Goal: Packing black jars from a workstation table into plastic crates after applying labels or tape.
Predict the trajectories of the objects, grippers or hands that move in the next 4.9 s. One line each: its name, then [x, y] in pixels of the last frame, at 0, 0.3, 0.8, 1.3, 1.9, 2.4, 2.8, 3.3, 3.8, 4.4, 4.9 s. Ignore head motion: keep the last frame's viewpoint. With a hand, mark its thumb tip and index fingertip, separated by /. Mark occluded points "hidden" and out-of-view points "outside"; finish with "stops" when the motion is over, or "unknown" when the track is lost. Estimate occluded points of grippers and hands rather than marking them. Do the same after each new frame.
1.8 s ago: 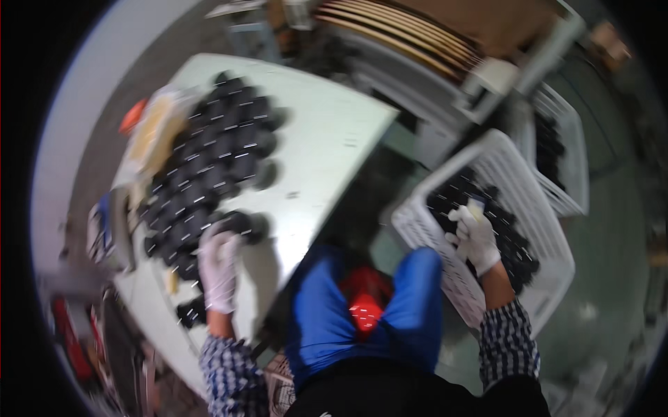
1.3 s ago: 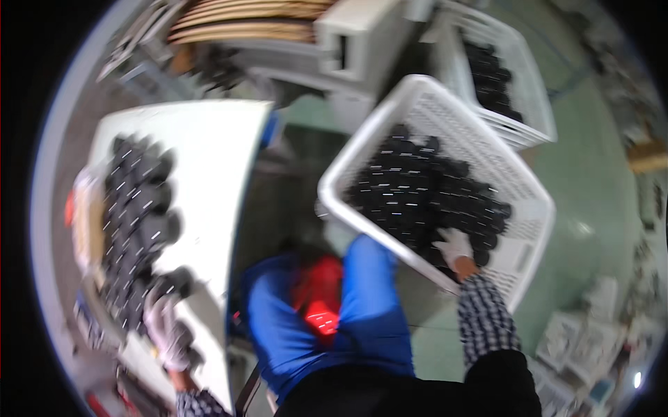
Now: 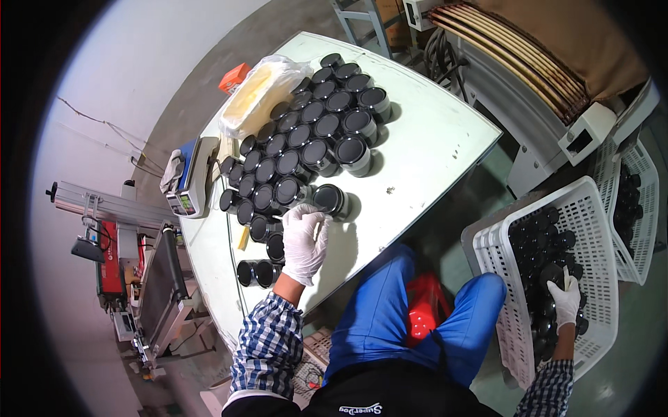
black-lidded jar: [331, 200] [331, 200] [335, 198] [334, 200] [333, 196] [333, 197] [335, 200] [335, 199] [334, 197] [311, 227] [296, 236]
black-lidded jar: [552, 276] [549, 280] [548, 283] [540, 264] [508, 258] [502, 259] [502, 265] [498, 265] [491, 257] [419, 242] [378, 239]
stack of clear shrink bands: [567, 277] [564, 281] [563, 283] [557, 266] [523, 254] [517, 256] [518, 261] [514, 261] [507, 254] [432, 234] [387, 228]
clear shrink band: [310, 206] [325, 207] [337, 197] [337, 200] hidden hidden hidden hidden hidden hidden hidden
left hand: [327, 223]/[324, 216] [336, 221]/[337, 213] [344, 211]/[342, 201] [343, 198]/[336, 190] [345, 200]/[340, 180] [339, 214]/[331, 187] [341, 217]/[334, 187] [353, 213]/[340, 179] [352, 207]/[334, 169] [332, 232]/[313, 198] [315, 242]/[297, 210]
right hand: [553, 284]/[565, 278] [550, 289]/[562, 282] [549, 292]/[562, 281] [541, 277]/[560, 253] [510, 275]/[527, 239] [503, 276]/[520, 241] [503, 281]/[520, 246] [500, 281]/[517, 246] [493, 275]/[510, 238] [421, 260]/[436, 216] [379, 255]/[393, 214]

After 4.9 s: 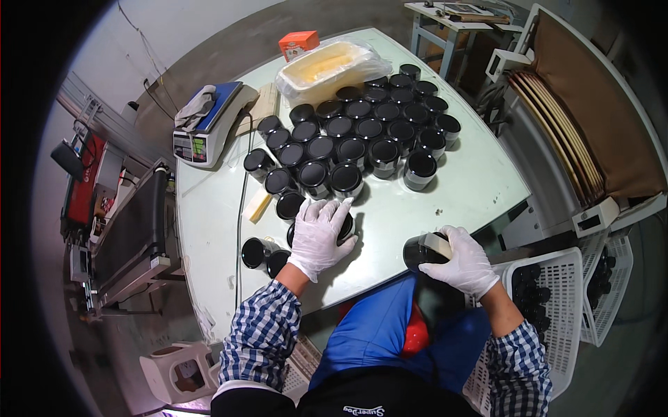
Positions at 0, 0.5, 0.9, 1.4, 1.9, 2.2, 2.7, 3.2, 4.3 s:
black-lidded jar: [337, 226] [305, 239] [298, 240] stops
black-lidded jar: [425, 253] [406, 236] [387, 223] stops
stack of clear shrink bands: [437, 246] [410, 230] [412, 211] [435, 255] [428, 265] [429, 267] [427, 265] [455, 273] [541, 341]
clear shrink band: hidden hidden hidden hidden hidden [400, 281] [374, 257] [379, 229] hidden
left hand: [352, 239]/[349, 200] [315, 251]/[314, 213] [324, 252]/[315, 214] [422, 267]/[416, 258] [413, 260]/[411, 263] [402, 258]/[402, 261] [362, 235]/[369, 243] [379, 246]/[381, 239] [383, 231]/[391, 199]
right hand: [426, 269]/[443, 234] [403, 251]/[419, 222] [399, 221]/[410, 203] [430, 239]/[413, 242] [420, 253]/[414, 248] [414, 257]/[410, 260] [412, 252]/[411, 258] [443, 260]/[439, 269] [534, 332]/[530, 338]

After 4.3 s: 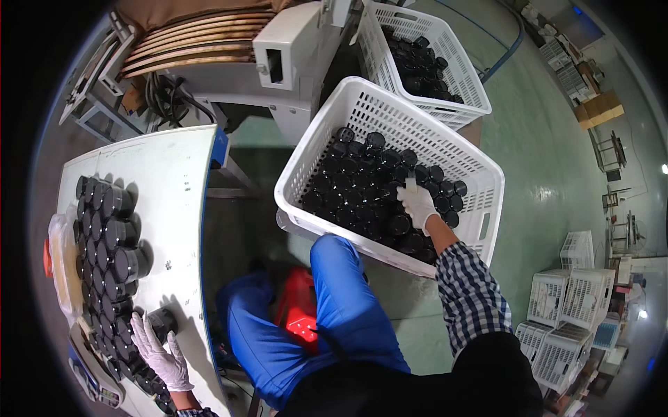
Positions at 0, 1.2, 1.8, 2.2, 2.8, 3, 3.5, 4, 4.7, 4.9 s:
black-lidded jar: [160, 324] [160, 344] [155, 371] stops
black-lidded jar: hidden hidden [179, 296] [160, 316] stops
stack of clear shrink bands: [411, 188] [405, 205] [180, 288] [163, 315] [195, 349] [199, 348] [202, 349] [201, 342] [199, 324] [198, 320]
left hand: [168, 332]/[142, 314] [175, 346]/[140, 328] [185, 364]/[164, 354] [176, 365]/[170, 355] [162, 358]/[168, 353] [177, 353]/[181, 339] [180, 350]/[190, 343] [171, 355]/[180, 352] [186, 367]/[188, 365] [182, 372]/[188, 370]
right hand: [394, 191]/[398, 197] [399, 218]/[411, 203] [195, 307]/[188, 266] [174, 333]/[167, 302] [192, 370]/[199, 366] [198, 368]/[206, 367] [206, 372]/[212, 371] [196, 362]/[199, 358] [191, 344]/[198, 341] [191, 338]/[199, 333]

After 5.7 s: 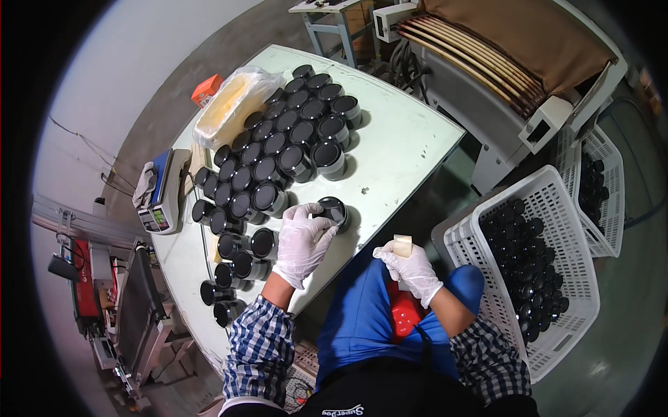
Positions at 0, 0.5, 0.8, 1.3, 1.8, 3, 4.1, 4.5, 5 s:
black-lidded jar: [332, 213] [334, 212] [333, 213] [336, 213] [288, 222] hidden [280, 217] stops
black-lidded jar: hidden hidden hidden hidden hidden hidden [447, 197] [347, 204] [338, 203]
stack of clear shrink bands: [402, 247] [403, 248] [404, 248] [406, 257] [407, 256] hidden hidden hidden [372, 216]
left hand: [334, 232]/[332, 225] [348, 226]/[338, 197] [350, 229]/[338, 194] [351, 227]/[339, 194] [299, 229]/[289, 198] [347, 236]/[347, 220] [424, 237]/[419, 202] [348, 236]/[331, 207] [362, 242]/[360, 241]
right hand: [377, 252]/[382, 257] [380, 254]/[385, 257] [381, 254]/[385, 257] [390, 240]/[387, 246] [402, 237]/[398, 236] [518, 288]/[521, 281] [458, 222]/[467, 184] [360, 221]/[360, 189] [347, 221]/[356, 214]

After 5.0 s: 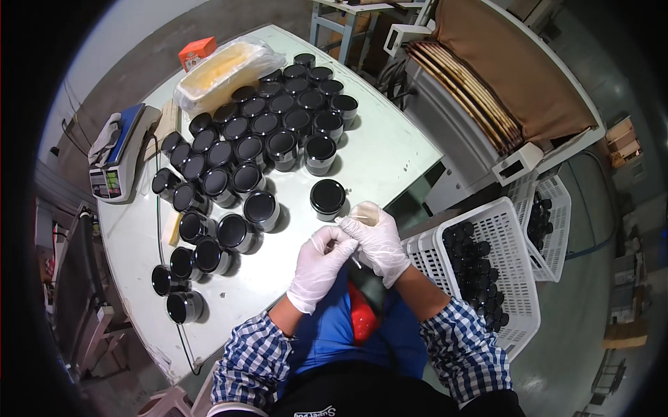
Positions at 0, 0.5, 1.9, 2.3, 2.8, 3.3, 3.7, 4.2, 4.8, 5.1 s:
black-lidded jar: [328, 199] [328, 199] [333, 198] [329, 201] [295, 190] [283, 178] stops
black-lidded jar: hidden hidden hidden hidden hidden hidden hidden hidden [468, 305] [490, 255]
stack of clear shrink bands: [364, 218] [363, 248] [371, 270] [377, 269] [388, 260] [400, 256] [412, 258] hidden hidden hidden
clear shrink band: hidden [345, 252] [334, 198] hidden hidden hidden hidden hidden hidden hidden
clear shrink band: hidden hidden hidden hidden hidden hidden [403, 252] [391, 230] [355, 241] [335, 236]
left hand: [354, 242]/[350, 241] [326, 243]/[329, 249] [342, 218]/[338, 187] [346, 221]/[341, 179] [304, 194]/[308, 156] [395, 256]/[392, 258] [403, 255]/[399, 257] [383, 225]/[382, 233] [348, 239]/[349, 243] [326, 234]/[330, 235]
right hand: [340, 219]/[346, 213] [351, 228]/[345, 232] [366, 242]/[361, 256] [372, 241]/[366, 253] [394, 232]/[382, 238] [399, 235]/[393, 233] [411, 237]/[406, 241] [465, 276]/[469, 268] [462, 308]/[476, 306] [482, 268]/[494, 250]

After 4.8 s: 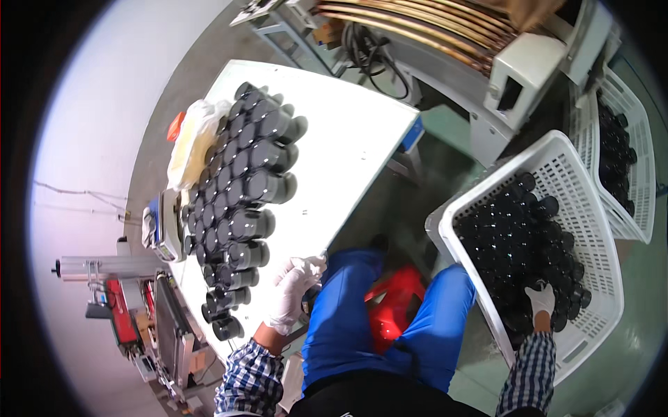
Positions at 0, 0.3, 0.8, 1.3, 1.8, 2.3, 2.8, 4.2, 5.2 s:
black-lidded jar: [536, 284] [519, 244] [278, 262] [272, 260] stops
stack of clear shrink bands: hidden hidden [289, 257] [335, 267] [354, 277] [356, 280] [325, 277] hidden hidden
clear shrink band: [314, 267] [292, 267] [261, 281] [271, 273] [278, 255] [273, 255] [279, 255] hidden hidden
left hand: [302, 268]/[308, 271] [282, 268]/[287, 268] [256, 282]/[259, 284] [279, 286]/[278, 279] [287, 271]/[278, 255] [285, 274]/[282, 265] [288, 268]/[282, 263] [290, 263]/[271, 232] [267, 251]/[261, 231]
right hand: [529, 289]/[550, 282] [514, 261]/[534, 228] [298, 270]/[297, 241] [315, 281]/[326, 253] [334, 288]/[340, 267] [337, 287]/[342, 271] [311, 283]/[309, 262] [367, 259]/[359, 227] [299, 268]/[280, 244]

